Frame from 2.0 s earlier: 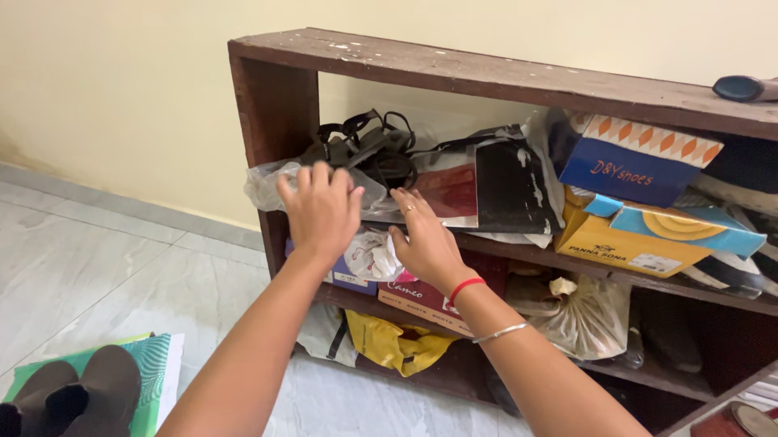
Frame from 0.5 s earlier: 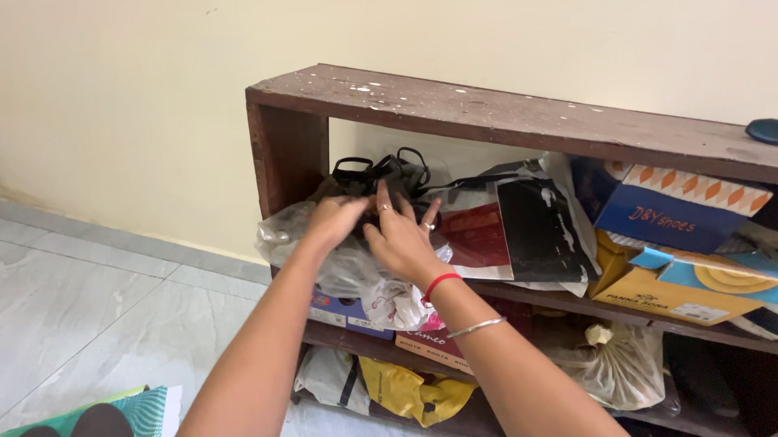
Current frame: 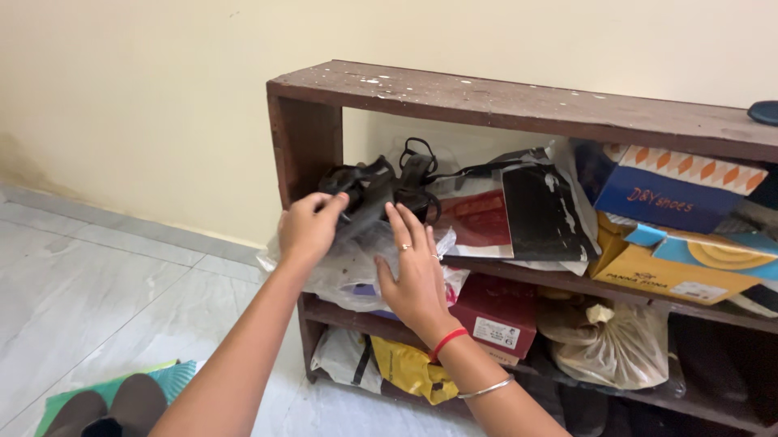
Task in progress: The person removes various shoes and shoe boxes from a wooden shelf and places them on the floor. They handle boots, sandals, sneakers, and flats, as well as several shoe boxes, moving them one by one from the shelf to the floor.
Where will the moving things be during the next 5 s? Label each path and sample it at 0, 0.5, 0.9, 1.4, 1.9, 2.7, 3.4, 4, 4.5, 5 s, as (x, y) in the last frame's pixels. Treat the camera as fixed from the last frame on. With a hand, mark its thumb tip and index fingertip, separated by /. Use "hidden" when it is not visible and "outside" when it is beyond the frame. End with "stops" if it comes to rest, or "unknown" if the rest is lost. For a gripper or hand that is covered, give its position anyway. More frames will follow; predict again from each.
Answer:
clear plastic bag: (346, 265) (398, 313) (382, 346) (361, 406) stops
pair of black flat sandals: (362, 197) (305, 241) (261, 270) (157, 401) outside outside hidden hidden hidden hidden
black heeled strappy sandal: (411, 204) (364, 250) (356, 258) (293, 421) outside outside outside outside stops
left hand: (343, 195)/(338, 210) (262, 240)/(271, 256) (222, 268)/(230, 282) (143, 376)/(145, 386) outside outside outside outside (233, 367)/(247, 349) (374, 227)/(380, 219)
right hand: (379, 259)/(391, 202) (385, 273)/(386, 244) (357, 252)/(347, 241) (291, 342)/(276, 332) outside outside outside outside (286, 336)/(259, 324) (416, 222)/(405, 216)

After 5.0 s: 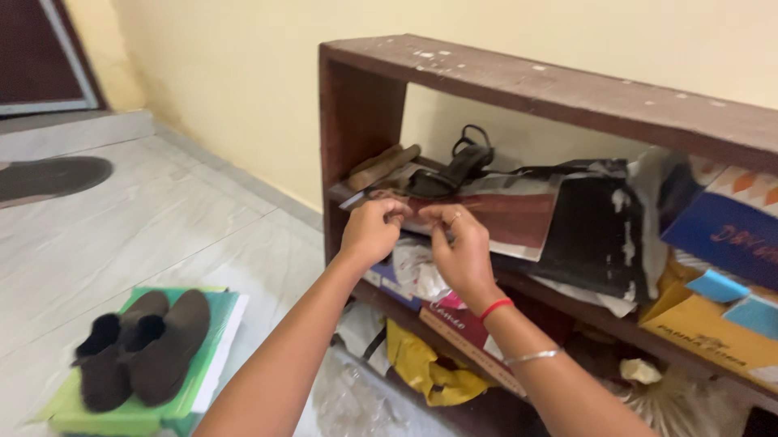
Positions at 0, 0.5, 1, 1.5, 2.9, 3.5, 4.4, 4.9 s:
black heeled strappy sandal: (452, 170) (452, 170) (465, 172) (466, 165) outside outside outside hidden
left hand: (398, 217)/(407, 211) (440, 215)/(425, 179) (454, 209)/(441, 175) (456, 209)/(435, 187) outside outside outside (189, 405)/(214, 378)
right hand: (438, 221)/(428, 212) (464, 220)/(458, 213) (470, 223)/(462, 220) (465, 225)/(458, 221) outside outside outside (266, 399)/(254, 394)

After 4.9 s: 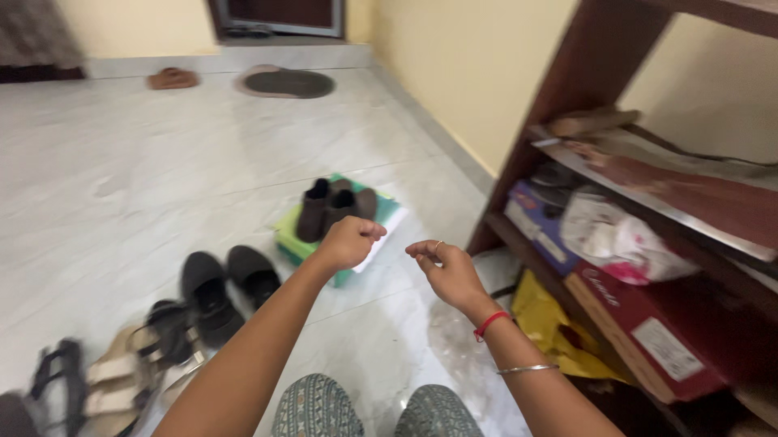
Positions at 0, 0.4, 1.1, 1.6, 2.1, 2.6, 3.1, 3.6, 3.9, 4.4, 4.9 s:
left hand: (363, 241)/(381, 233) (497, 227)/(517, 220) (709, 265)/(748, 255) outside outside outside outside outside outside outside outside
right hand: (420, 258)/(411, 252) (546, 241)/(539, 231) (737, 304)/(775, 283) outside outside outside outside outside outside outside outside

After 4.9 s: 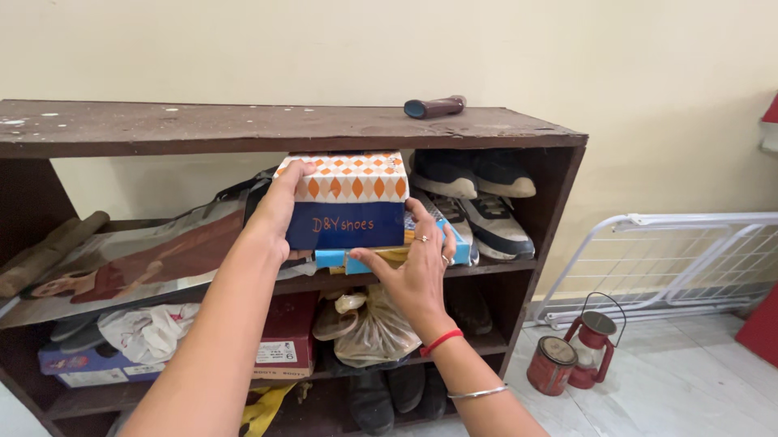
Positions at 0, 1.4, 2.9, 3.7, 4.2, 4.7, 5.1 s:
orange-patterned blue D&Y shoe box: (344, 202) (321, 234) (112, 406) outside outside outside outside
left hand: (312, 165)/(320, 186) (260, 205)/(266, 216) outside outside outside outside (280, 418)/(259, 396)
right hand: (352, 255)/(412, 201) (376, 240)/(389, 191) (206, 385)/(233, 316) outside outside outside (277, 414)/(258, 406)

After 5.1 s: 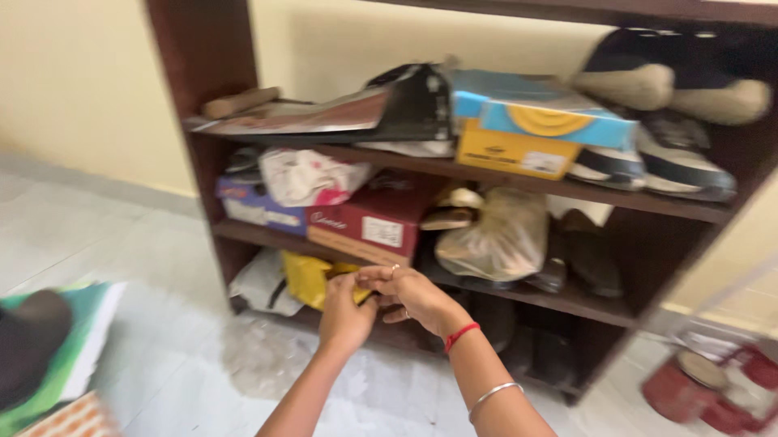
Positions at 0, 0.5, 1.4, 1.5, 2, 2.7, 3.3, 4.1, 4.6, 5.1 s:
blue Panna Sona box lid: (539, 107) (539, 107) (494, 118) (490, 133) (480, 181) (568, 216) (555, 180) (457, 241) (447, 264) (446, 273)
yellow shoe box: (517, 153) (517, 153) hidden hidden hidden (489, 144) (476, 126) (512, 77) (514, 98) (511, 108)
left hand: (373, 298)/(360, 274) (482, 227)/(474, 206) (488, 130)/(484, 138) (471, 151)/(472, 159) (418, 226)/(371, 216) (485, 156)/(478, 99) (496, 161)/(480, 127) (399, 130)/(422, 196) (433, 187)/(429, 189) (437, 189)/(430, 201)
right hand: (375, 282)/(359, 275) (521, 210)/(504, 193) (645, 174)/(584, 174) (645, 170)/(580, 173) (552, 253)/(549, 234) (593, 310)/(605, 288) (603, 288)/(603, 255) (602, 190)/(542, 203) (565, 211)/(538, 204) (580, 203)/(516, 213)

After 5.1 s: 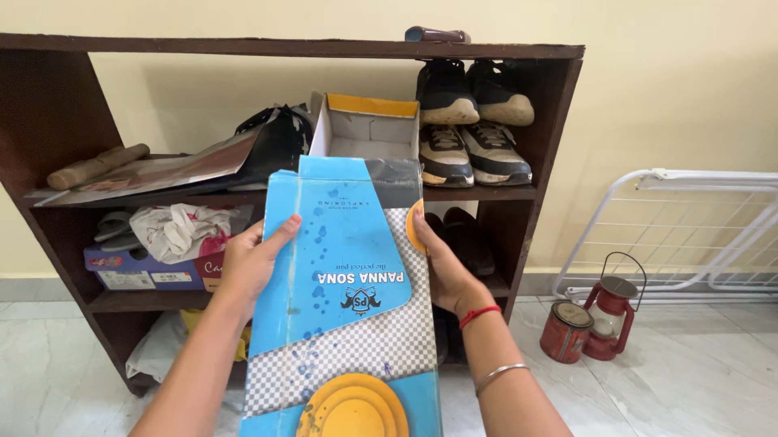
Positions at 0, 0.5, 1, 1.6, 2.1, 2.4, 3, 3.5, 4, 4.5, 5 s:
blue Panna Sona box lid: (346, 291) (358, 285) (365, 274) (298, 280) (151, 378) outside outside outside outside outside outside
yellow shoe box: (367, 136) (378, 131) (390, 127) (262, 120) outside outside outside outside outside outside outside
left hand: (298, 221)/(300, 231) (309, 210)/(316, 219) (317, 197)/(300, 191) (234, 255)/(245, 236) (36, 360)/(62, 335) outside outside outside outside outside outside
right hand: (416, 211)/(384, 226) (406, 252)/(415, 244) (409, 251)/(405, 242) (354, 264)/(360, 215) (202, 331)/(217, 281) (122, 418)/(128, 403) outside outside/(194, 424) outside outside outside

